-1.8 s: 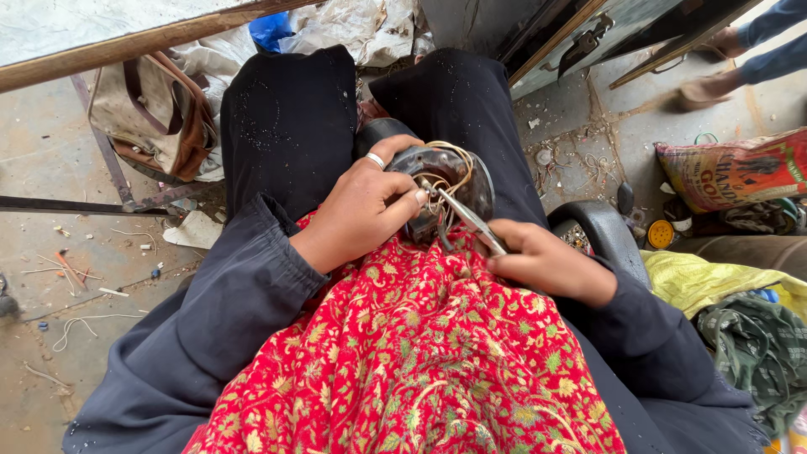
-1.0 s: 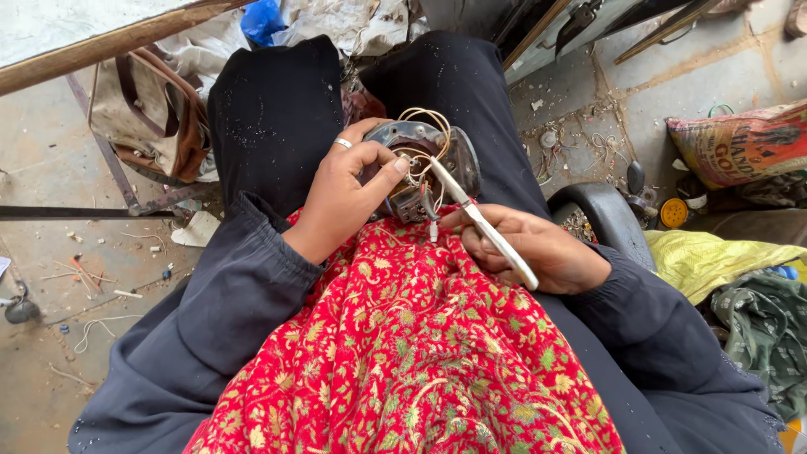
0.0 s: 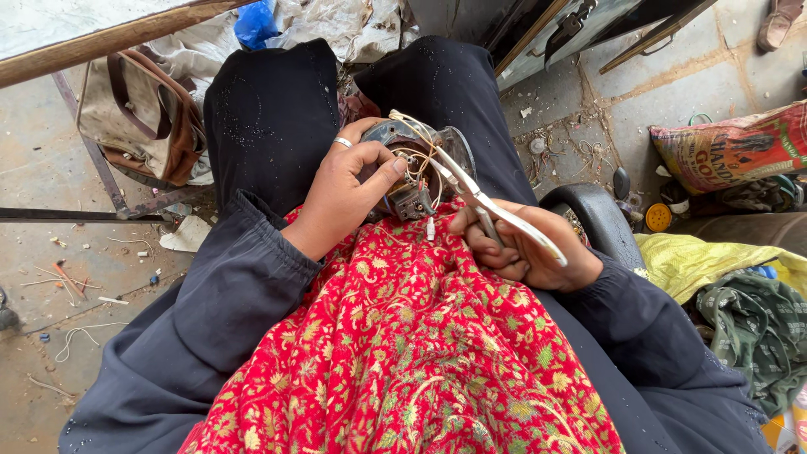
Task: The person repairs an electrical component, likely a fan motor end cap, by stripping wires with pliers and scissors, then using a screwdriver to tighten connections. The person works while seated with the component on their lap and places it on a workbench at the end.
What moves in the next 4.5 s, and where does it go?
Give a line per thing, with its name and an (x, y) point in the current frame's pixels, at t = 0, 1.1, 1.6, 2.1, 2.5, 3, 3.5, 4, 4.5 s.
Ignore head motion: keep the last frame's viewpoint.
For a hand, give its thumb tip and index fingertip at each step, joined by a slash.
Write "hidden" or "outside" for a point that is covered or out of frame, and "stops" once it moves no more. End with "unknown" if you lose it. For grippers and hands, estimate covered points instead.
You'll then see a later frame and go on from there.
metal long-nose pliers: (474, 193) (437, 197) (418, 208) (460, 234) (508, 164) (476, 133) (465, 146) (470, 146) (479, 152)
round metal motor end cap with wires: (415, 166) (406, 162) (394, 169) (401, 170) (423, 167) (422, 179) (414, 188) (431, 188) (427, 178)
small white wire cap: hidden hidden hidden hidden hidden hidden (403, 131) (420, 118) (425, 100)
left hand: (401, 165)/(393, 169) (398, 166)/(388, 168) (379, 160)/(372, 185) (396, 167)/(386, 167) (405, 165)/(367, 186) (413, 196)/(393, 205) (426, 200)/(382, 223) (415, 186)/(384, 201) (407, 188)/(405, 163)
right hand: (493, 206)/(455, 229) (443, 228)/(424, 232) (418, 249)/(411, 241) (458, 265)/(459, 254) (481, 193)/(496, 184) (456, 153)/(475, 157) (454, 177)/(468, 164) (453, 171)/(472, 165) (472, 175)/(488, 160)

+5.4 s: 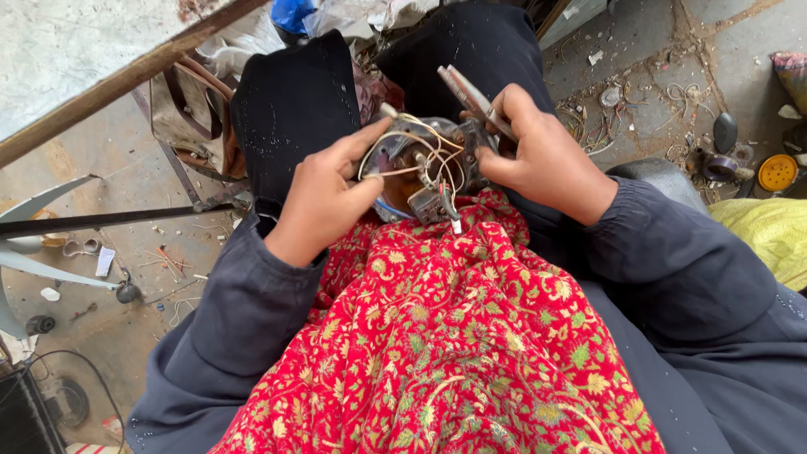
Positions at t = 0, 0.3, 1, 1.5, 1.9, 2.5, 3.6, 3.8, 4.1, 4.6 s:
metal long-nose pliers: (485, 112) (487, 107) (483, 105) (481, 105) (481, 105) (516, 82) (454, 145) (416, 193) (407, 211) (408, 201)
round metal motor end cap with wires: (424, 168) (426, 164) (424, 159) (427, 158) (422, 154) (421, 156) (398, 126) stops
small white wire cap: (388, 111) (388, 111) (388, 111) (388, 111) hidden hidden (313, 137) (314, 153) (310, 165) (367, 213)
left hand: (375, 179)/(384, 118) (366, 183)/(394, 133) (415, 209)/(416, 164) (421, 169)/(393, 130) (436, 113)/(413, 105) (408, 127)/(384, 105) (325, 135)/(323, 108) (325, 152)/(330, 123) (323, 165)/(318, 135) (377, 206)/(373, 188)
right hand: (479, 150)/(503, 118) (478, 147)/(501, 116) (477, 143)/(500, 110) (473, 142)/(496, 111) (472, 145)/(494, 108) (502, 111)/(512, 97) (501, 238)/(448, 166) (481, 269)/(419, 211) (470, 290)/(407, 227) (471, 276)/(405, 208)

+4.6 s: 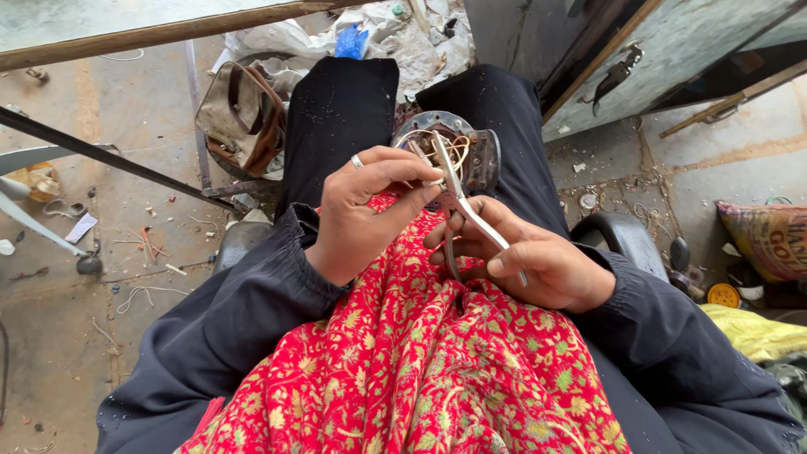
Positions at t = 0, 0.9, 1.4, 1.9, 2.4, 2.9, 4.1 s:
metal long-nose pliers: (454, 198) (464, 200) (466, 203) (467, 210) (465, 205) (476, 197) (655, 186)
small white wire cap: (432, 183) (451, 191) (454, 193) (439, 180) (424, 167) (410, 155) (652, 204)
left hand: (431, 191)/(436, 172) (431, 203)/(443, 198) (435, 207)/(449, 200) (449, 217)/(454, 203) (445, 218)/(456, 203) (402, 162)/(408, 143) (428, 230)/(441, 201)
right hand: (497, 270)/(445, 208) (499, 248)/(451, 207) (482, 225)/(452, 213) (469, 239)/(470, 256) (470, 215)/(456, 257) (464, 229)/(459, 249) (639, 207)/(657, 199)

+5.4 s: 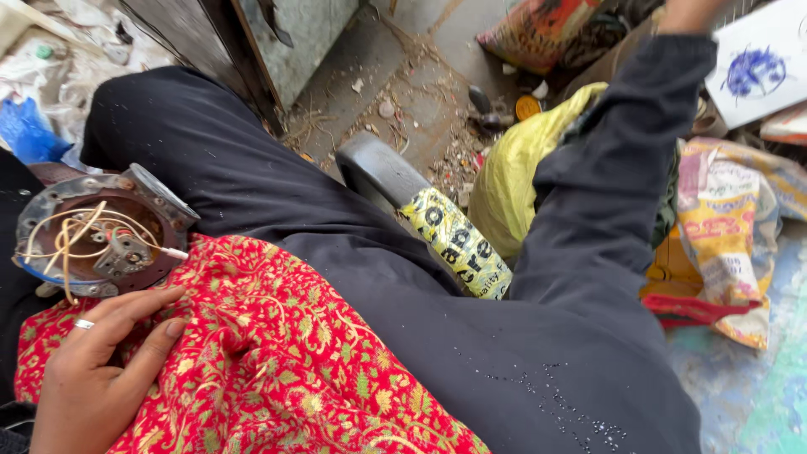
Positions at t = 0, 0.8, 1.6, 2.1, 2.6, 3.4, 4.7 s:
metal long-nose pliers: hidden (212, 190) (266, 228) (240, 231) (234, 245) (255, 243) (265, 241)
round metal motor end cap with wires: (101, 235) (101, 235) (125, 253) (139, 231) (157, 231) (148, 228) (164, 228)
left hand: (176, 328)/(170, 294) (122, 281)/(11, 233) (128, 309)/(85, 245) (160, 269)/(158, 251) (166, 271)/(153, 258) (151, 256)/(136, 245) (145, 244)/(135, 229)

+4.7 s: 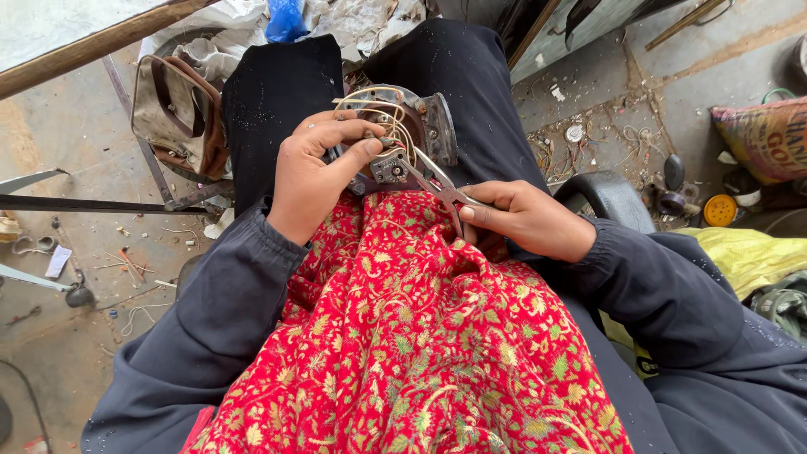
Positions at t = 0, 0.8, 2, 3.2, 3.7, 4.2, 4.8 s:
metal long-nose pliers: (449, 194) (452, 189) (466, 181) (458, 196) (441, 216) (464, 202) (454, 195)
left hand: (376, 145)/(376, 128) (373, 173)/(356, 152) (395, 70)/(403, 73) (329, 167)/(325, 148) (376, 213)/(372, 189) (371, 214)/(361, 194) (372, 215)/(368, 194)
right hand: (465, 210)/(445, 215) (469, 206)/(447, 207) (483, 196)/(455, 189) (470, 217)/(447, 208) (459, 237)/(430, 219) (474, 222)/(449, 212) (468, 217)/(442, 205)

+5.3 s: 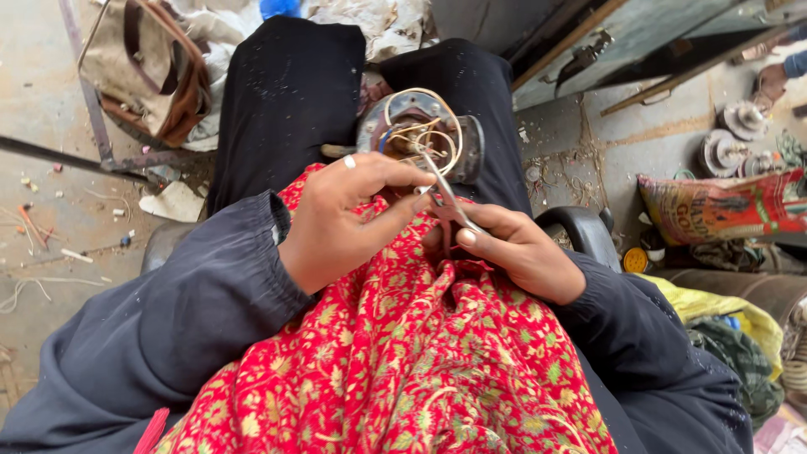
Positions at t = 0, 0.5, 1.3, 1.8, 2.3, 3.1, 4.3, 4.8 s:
metal long-nose pliers: (450, 209) (426, 207) (411, 210) (421, 213) (418, 205) (506, 215) (517, 218) (514, 225)
round metal motor end cap with wires: (416, 139) (416, 139) (416, 139) (416, 139) (416, 139) (416, 139) (428, 151) (452, 147)
left hand: (419, 200)/(426, 176) (399, 198)/(402, 175) (390, 223)/(397, 197) (392, 228)/(413, 201) (416, 225)/(429, 208) (460, 233)/(466, 220) (420, 173)/(427, 157) (421, 157)/(441, 126)
right hand: (465, 235)/(429, 215) (424, 228)/(397, 215) (412, 241)/(393, 254) (432, 233)/(414, 263) (412, 252)/(411, 259) (466, 237)/(471, 215) (512, 239)/(499, 220) (505, 243)/(492, 226)

